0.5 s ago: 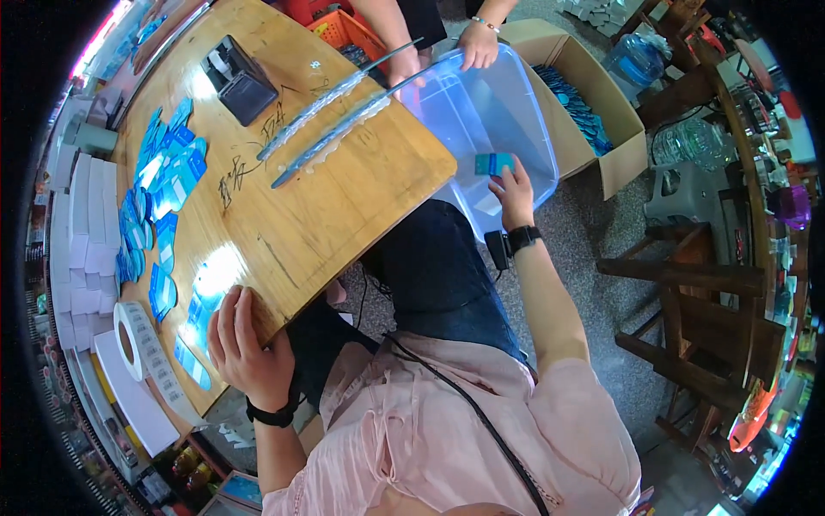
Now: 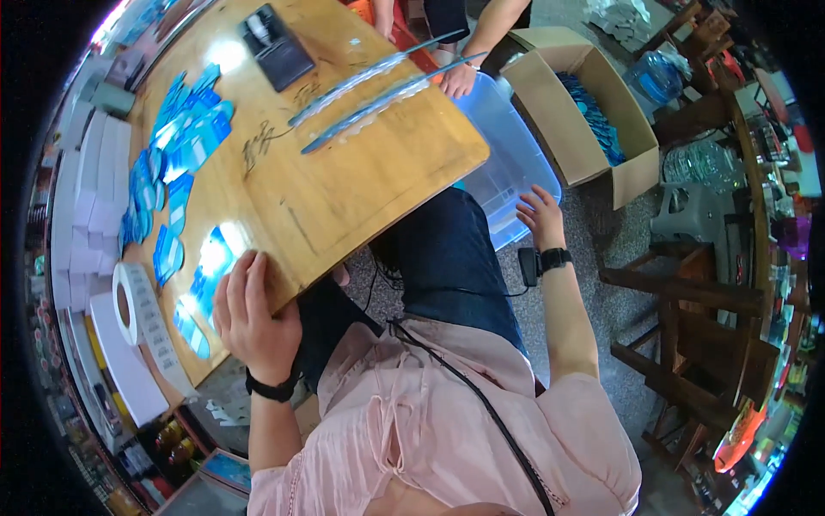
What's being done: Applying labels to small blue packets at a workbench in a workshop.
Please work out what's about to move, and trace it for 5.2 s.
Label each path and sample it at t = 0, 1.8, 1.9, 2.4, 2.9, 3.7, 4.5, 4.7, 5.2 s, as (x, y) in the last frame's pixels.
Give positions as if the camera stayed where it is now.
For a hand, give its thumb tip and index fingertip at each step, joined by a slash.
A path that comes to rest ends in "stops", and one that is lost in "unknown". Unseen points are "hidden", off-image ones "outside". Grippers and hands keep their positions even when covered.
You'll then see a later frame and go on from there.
clear plastic bin: (505, 161) (505, 161) (505, 161) (505, 161) (519, 169) (500, 152) (405, 244) stops
blue packet with white panel: (192, 332) (184, 336) (192, 325) (197, 310) (196, 307) (196, 307) (198, 311) stops
left hand: (271, 293)/(259, 256) (254, 339)/(212, 317) (261, 336)/(222, 312) (265, 325)/(229, 301) (268, 330)/(227, 306) (264, 339)/(218, 316) (281, 330)/(233, 304) (280, 333)/(232, 306) (278, 339)/(232, 311)
right hand: (526, 193)/(531, 185) (303, 285)/(277, 252) (317, 274)/(293, 242) (323, 271)/(299, 245) (519, 206)/(525, 206) (497, 221)/(520, 218) (519, 154)/(513, 150) (348, 241)/(332, 230) (292, 290)/(272, 266)

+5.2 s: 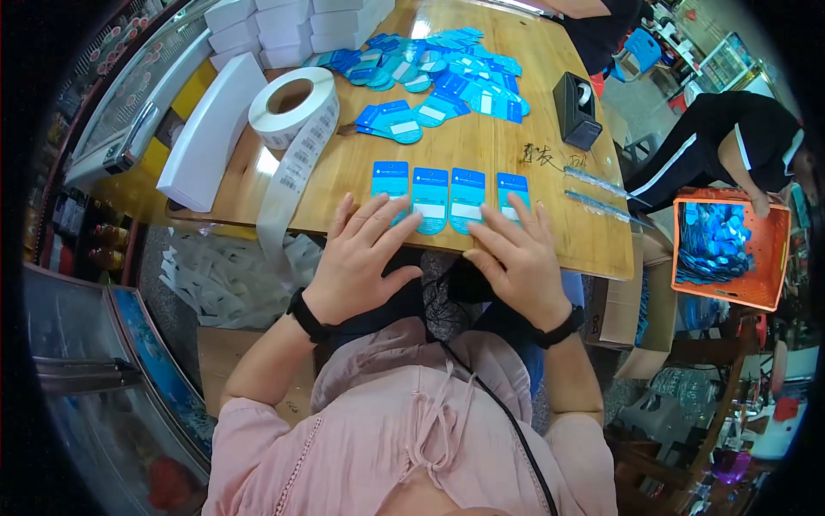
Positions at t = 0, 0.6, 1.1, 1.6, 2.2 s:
roll of white barcode labels: (294, 107) (294, 107) (294, 107) (282, 127) (276, 131)
left hand: (410, 270)/(416, 217) (398, 263)/(389, 215) (290, 190)/(271, 169) (315, 258)/(313, 247) (297, 254)/(286, 244)
right hand: (477, 251)/(481, 224) (506, 254)/(514, 226) (488, 250)/(489, 220) (354, 268)/(351, 253) (352, 255)/(347, 250)

